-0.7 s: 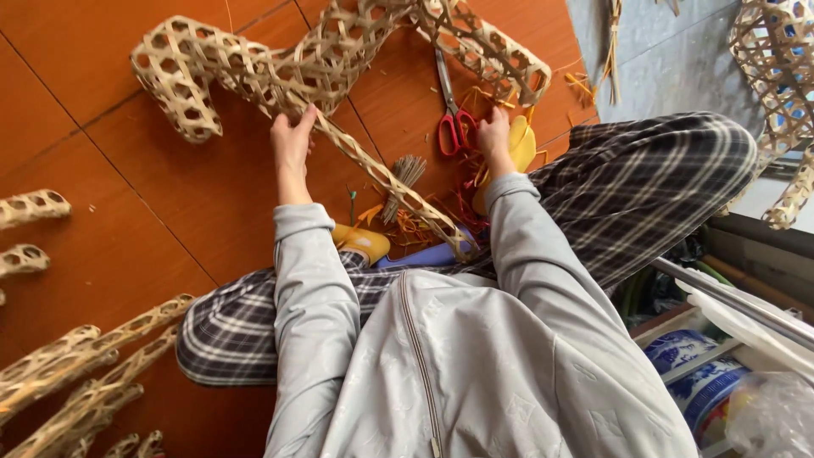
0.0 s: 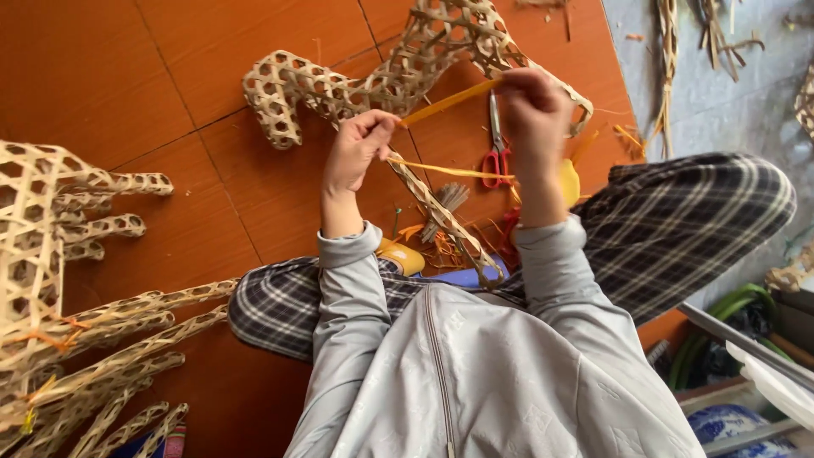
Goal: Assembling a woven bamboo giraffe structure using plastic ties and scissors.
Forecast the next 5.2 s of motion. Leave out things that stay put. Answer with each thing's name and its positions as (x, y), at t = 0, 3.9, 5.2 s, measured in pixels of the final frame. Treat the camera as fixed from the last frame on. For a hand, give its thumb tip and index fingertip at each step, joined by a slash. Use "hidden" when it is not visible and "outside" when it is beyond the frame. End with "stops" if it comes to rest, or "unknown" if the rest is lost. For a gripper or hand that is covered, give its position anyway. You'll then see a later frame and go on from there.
red-handled scissors: (496, 144) (486, 230) (483, 220)
right hand: (509, 95)/(505, 77) (496, 219)/(484, 255) (495, 212)/(474, 241)

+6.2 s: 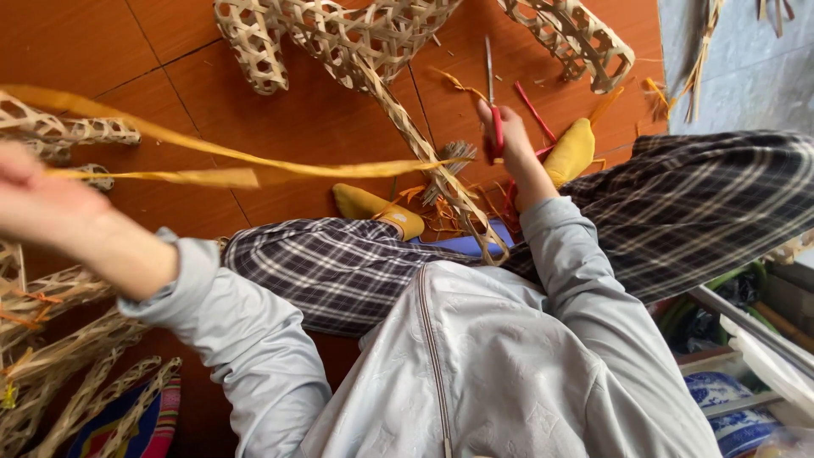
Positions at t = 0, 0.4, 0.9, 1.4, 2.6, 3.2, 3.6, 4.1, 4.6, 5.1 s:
woven bamboo giraffe frame: (388, 28) (388, 28) (388, 28) (388, 28) (388, 28) (388, 3) (390, 11) (395, 12) outside outside
red-handled scissors: (493, 112) (531, 52) stops
long yellow plastic tie: (216, 153) (374, 233) (452, 83) (424, 77) (392, 56) (432, 86) (457, 105) (453, 122) (374, 48) (418, 72)
left hand: outside/(21, 166) (408, 119)/(419, 97) (328, 97)/(331, 100) (402, 89)/(402, 90) (365, 78)/(363, 75) (370, 80)/(369, 68) (377, 87)/(376, 76) (383, 74)/(392, 83) (354, 40)/(362, 47) (401, 49)/(398, 50)
right hand: (488, 107)/(485, 120) (434, 149)/(423, 129) (645, 20)/outside (448, 75)/(447, 65) (410, 48)/(414, 46) (388, 53)/(387, 54) (388, 63)/(391, 66) (395, 60)/(392, 63) (396, 55)/(393, 53) (371, 18)/(372, 33)

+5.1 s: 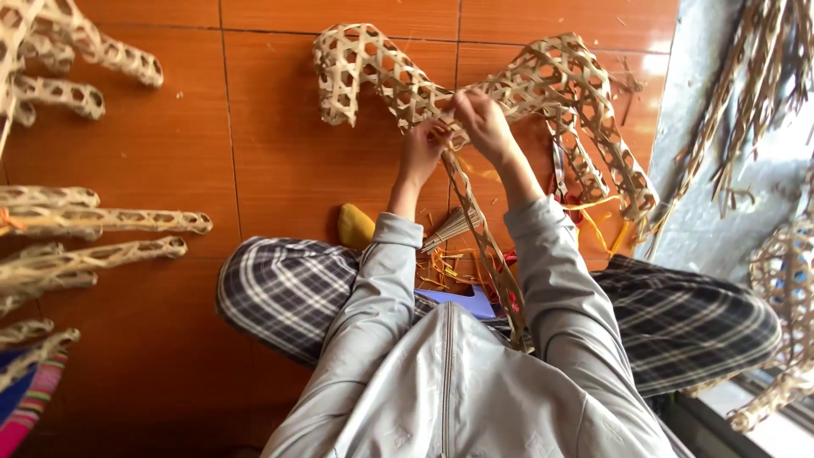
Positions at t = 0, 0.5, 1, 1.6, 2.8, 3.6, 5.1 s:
woven bamboo giraffe frame: (490, 99) (491, 95) (497, 98) (484, 111) (482, 107) (482, 101) (469, 108)
long yellow plastic tie: (463, 159) (461, 160) (509, 146) (438, 137) (509, 146) (506, 156) (475, 125)
left hand: (452, 133)/(449, 132) (441, 132)/(439, 129) (433, 129)/(435, 125) (428, 123)/(430, 135) (434, 128)/(438, 124) (432, 135)/(431, 131) (438, 130)/(425, 125)
right hand: (449, 107)/(442, 116) (448, 135)/(448, 132) (439, 131)/(444, 121) (445, 125)/(437, 126) (435, 138)/(439, 124) (434, 127)/(433, 131) (550, 208)/(565, 199)

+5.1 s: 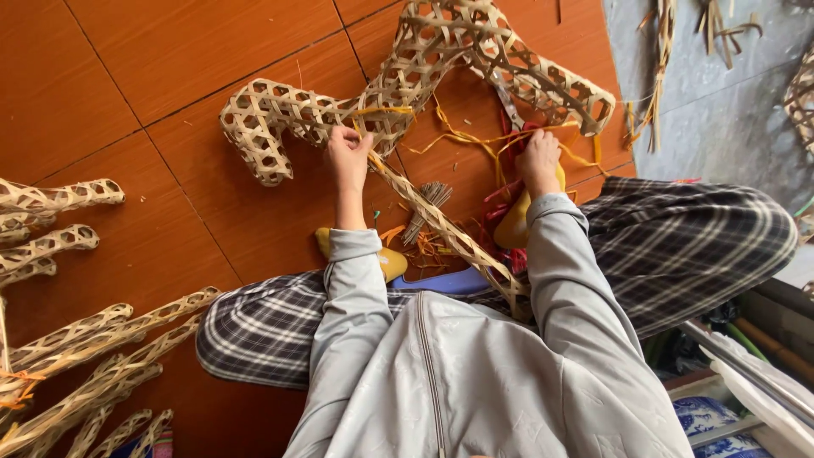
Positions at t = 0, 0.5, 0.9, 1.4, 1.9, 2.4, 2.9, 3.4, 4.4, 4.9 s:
woven bamboo giraffe frame: (388, 99) (391, 90) (379, 101) (371, 90) (374, 89) (363, 91) (340, 75) (224, 80) hidden hidden
red-handled scissors: (515, 121) (551, 177) (415, 206) (336, 188) (416, 191) (348, 218) (330, 282) stops
long yellow plastic tie: (401, 112) (411, 105) (390, 107) (387, 130) (411, 142) (401, 136) (401, 144) (266, 110) (312, 215) (310, 206)
left hand: (369, 134)/(355, 135) (359, 124)/(352, 126) (357, 130)/(348, 112) (364, 127)/(364, 110) (379, 128)/(384, 119) (357, 128)/(355, 124) (252, 96)/(256, 96) (164, 138)/(155, 134) unknown
right hand: (526, 149)/(536, 134) (558, 185)/(567, 162) (447, 205)/(453, 185) (361, 180)/(373, 154) (447, 193)/(448, 176) (404, 160)/(401, 173) (395, 159)/(389, 171) (269, 153)/(239, 123) (263, 168)/(301, 194) (264, 160)/(282, 188)

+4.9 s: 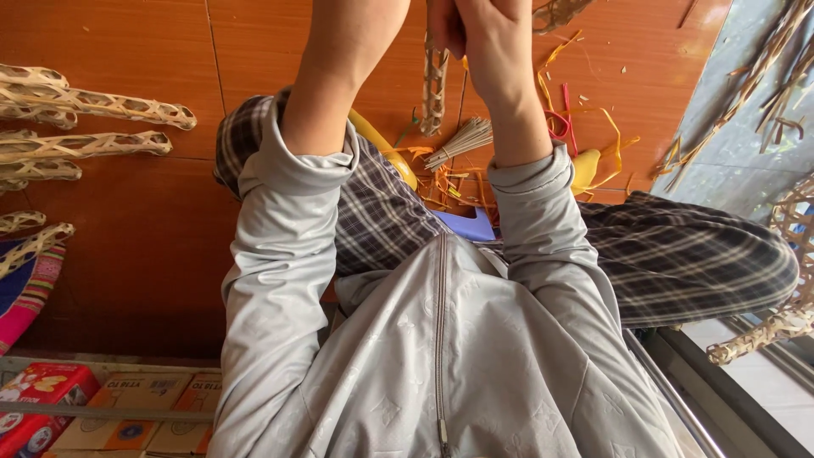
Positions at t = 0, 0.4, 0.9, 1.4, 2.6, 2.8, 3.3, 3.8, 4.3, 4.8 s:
long yellow plastic tie: (466, 64) outside outside outside outside outside (562, 106) outside (507, 87) (469, 117)
right hand: outside/(446, 22) outside outside outside outside outside outside outside outside outside

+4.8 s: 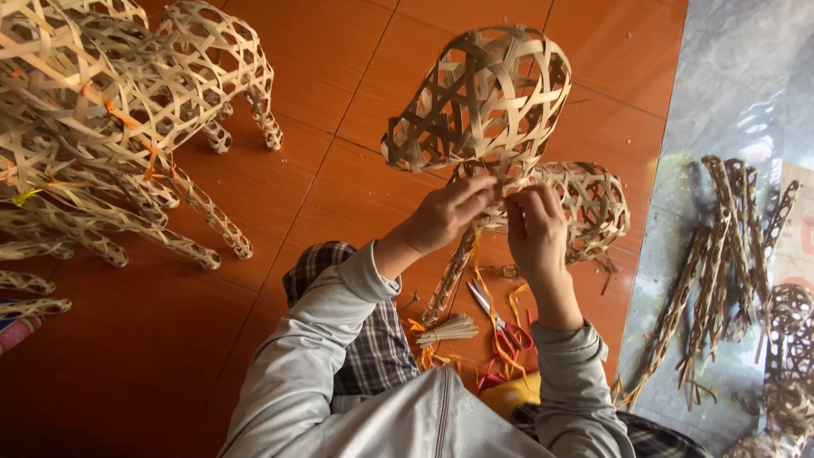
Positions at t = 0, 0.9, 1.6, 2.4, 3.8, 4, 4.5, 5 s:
woven bamboo giraffe frame: (549, 188) (564, 192) (575, 196) (576, 198) (542, 194) (537, 190) (525, 181) (515, 188)
red-handled scissors: (499, 324) (499, 324) (499, 324) (499, 324) (499, 324) (499, 324) (503, 320) (542, 339)
long yellow plastic tie: (481, 274) (506, 268) (505, 221) (513, 179) (484, 186) (479, 178) (457, 246) (449, 253)
left hand: (487, 204)/(488, 196) (502, 210)/(500, 207) (497, 204)/(505, 199) (502, 185)/(501, 167) (494, 192)/(479, 172) (475, 181)/(469, 171) (459, 171)/(451, 172) (454, 177)/(449, 172)
right hand: (507, 197)/(512, 199) (497, 217)/(509, 202) (505, 225)/(512, 215) (500, 211)/(511, 187) (461, 230)/(462, 213) (473, 252)/(463, 250) (496, 327)/(505, 314) (539, 345)/(542, 344)

